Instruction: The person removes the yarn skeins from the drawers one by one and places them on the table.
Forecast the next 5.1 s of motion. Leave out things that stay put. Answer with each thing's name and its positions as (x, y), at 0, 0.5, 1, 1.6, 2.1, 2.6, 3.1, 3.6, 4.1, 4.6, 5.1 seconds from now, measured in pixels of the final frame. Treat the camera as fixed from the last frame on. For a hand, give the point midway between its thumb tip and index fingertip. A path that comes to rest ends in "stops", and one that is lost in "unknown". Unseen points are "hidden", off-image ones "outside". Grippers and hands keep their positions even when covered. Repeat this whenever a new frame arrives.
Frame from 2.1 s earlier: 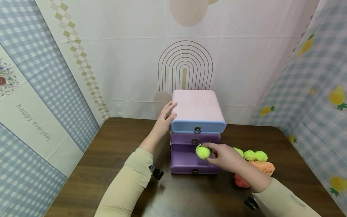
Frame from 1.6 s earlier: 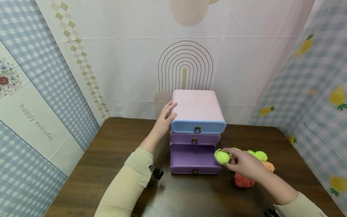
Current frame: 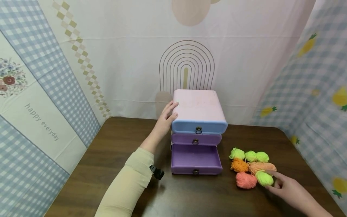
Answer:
neon green yarn skein: (265, 178) (270, 182) (268, 185) stops
right hand: (266, 178) (271, 182) (268, 184) (269, 184) (268, 180) (257, 176) (236, 175) (218, 178) (203, 180) (199, 179) (199, 179)

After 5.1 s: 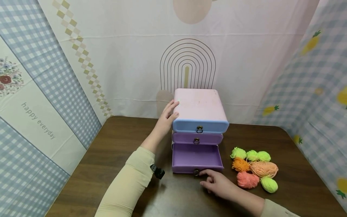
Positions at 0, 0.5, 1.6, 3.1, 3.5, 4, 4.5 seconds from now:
purple plastic drawer with ring pull: (197, 159) (197, 159) (197, 158) (196, 157) (197, 156) (196, 153) (196, 151)
right hand: (200, 178) (200, 178) (198, 175) (198, 172) (198, 171) (198, 166) (196, 162)

